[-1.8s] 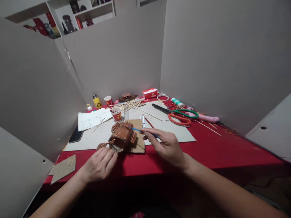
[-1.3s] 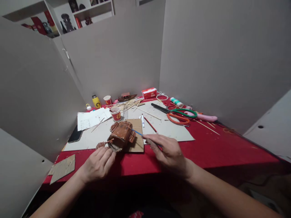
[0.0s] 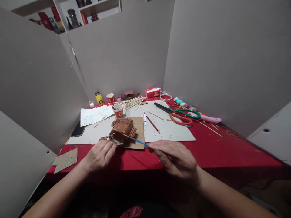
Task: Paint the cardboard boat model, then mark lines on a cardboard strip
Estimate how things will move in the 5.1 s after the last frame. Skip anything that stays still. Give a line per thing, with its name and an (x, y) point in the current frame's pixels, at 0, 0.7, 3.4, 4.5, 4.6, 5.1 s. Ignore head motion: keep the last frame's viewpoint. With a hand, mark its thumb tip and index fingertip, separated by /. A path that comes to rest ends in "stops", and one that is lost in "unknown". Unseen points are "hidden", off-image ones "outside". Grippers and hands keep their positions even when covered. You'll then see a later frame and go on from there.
brown cardboard boat model: (122, 131) (121, 131) (107, 131) stops
blue paintbrush: (141, 142) (131, 144) (151, 127) (130, 125) (130, 124) (129, 122)
left hand: (113, 149)/(118, 147) (112, 150)/(117, 146) (92, 125)/(94, 123) (101, 123)/(100, 123) (100, 122)/(100, 123) (101, 123)/(97, 127)
right hand: (157, 152)/(148, 150) (136, 148)/(130, 147) (161, 117)/(152, 123) (132, 118)/(132, 122) (132, 118)/(133, 122) (129, 116)/(131, 120)

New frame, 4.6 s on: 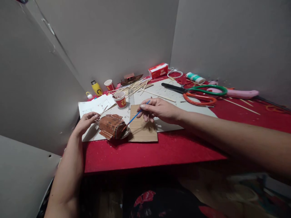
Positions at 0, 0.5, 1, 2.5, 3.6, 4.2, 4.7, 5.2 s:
blue paintbrush: (136, 116) (134, 113) (131, 81) (136, 84) (134, 111) (134, 112) (132, 114) (132, 115)
left hand: (100, 116)/(100, 117) (101, 118)/(98, 123) (96, 113)/(95, 115) (97, 116)/(95, 118) (100, 117)/(98, 122) (97, 118)/(94, 123) (99, 122)/(94, 126) (99, 122)/(93, 126)
right hand: (138, 108)/(139, 112) (134, 105)/(136, 109) (132, 72)/(133, 78) (141, 76)/(142, 79) (133, 102)/(137, 107) (133, 104)/(136, 108) (131, 109)/(134, 110) (131, 111)/(133, 111)

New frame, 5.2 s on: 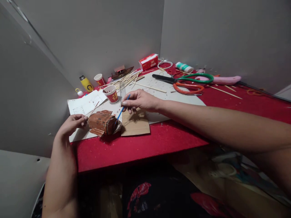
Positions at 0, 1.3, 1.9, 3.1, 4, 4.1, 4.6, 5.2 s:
blue paintbrush: (122, 109) (122, 113) (123, 115) (128, 115) (130, 110) (131, 108) (133, 101) (133, 104)
right hand: (121, 105)/(123, 105) (120, 110)/(124, 113) (124, 115)/(123, 114) (131, 116)/(131, 118) (133, 109)/(136, 111) (134, 108)/(137, 110) (137, 99)/(140, 103) (138, 102)/(138, 107)

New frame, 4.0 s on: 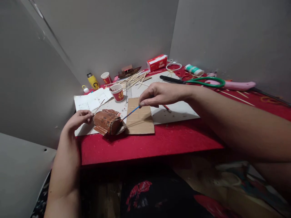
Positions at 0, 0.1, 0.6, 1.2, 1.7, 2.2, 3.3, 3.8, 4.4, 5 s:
blue paintbrush: (137, 108) (138, 107) (140, 100) (140, 103) (136, 110) (135, 102) (133, 110) (127, 113) (129, 99) (129, 99)
right hand: (140, 107)/(142, 110) (141, 107)/(144, 109) (144, 99)/(147, 102) (144, 101)/(144, 107) (140, 110)/(140, 115) (141, 103)/(143, 106) (137, 109)/(136, 112) (129, 111)/(127, 113) (131, 94)/(132, 98) (131, 94)/(132, 98)

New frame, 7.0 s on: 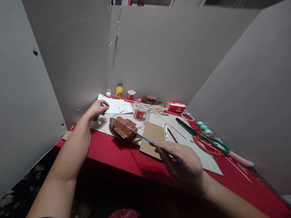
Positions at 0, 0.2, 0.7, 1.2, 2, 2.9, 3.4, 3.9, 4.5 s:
blue paintbrush: (151, 144) (150, 144) (147, 149) (150, 151) (155, 145) (165, 127) (157, 123) (146, 128) (143, 125)
left hand: (110, 109)/(108, 108) (108, 108)/(109, 105) (110, 104)/(109, 104) (110, 109)/(110, 108) (112, 113)/(110, 117) (113, 115)/(108, 118) stops
right hand: (158, 151)/(150, 147) (157, 152)/(149, 148) (154, 155)/(149, 149) (157, 155)/(151, 151) (160, 153)/(155, 150) (177, 123)/(172, 126) (164, 122)/(159, 123) (152, 135)/(144, 129) (148, 130)/(142, 126)

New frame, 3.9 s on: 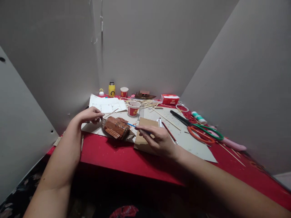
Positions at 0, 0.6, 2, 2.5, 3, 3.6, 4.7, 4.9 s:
blue paintbrush: (136, 127) (134, 123) (144, 129) (132, 138) (140, 147) (140, 149) (137, 145) (141, 148)
right hand: (142, 133)/(134, 128) (139, 128)/(133, 124) (151, 134)/(143, 129) (140, 145)/(131, 140) (150, 154)/(141, 151) (150, 156)/(140, 152) (148, 152)/(139, 149) (149, 153)/(140, 150)

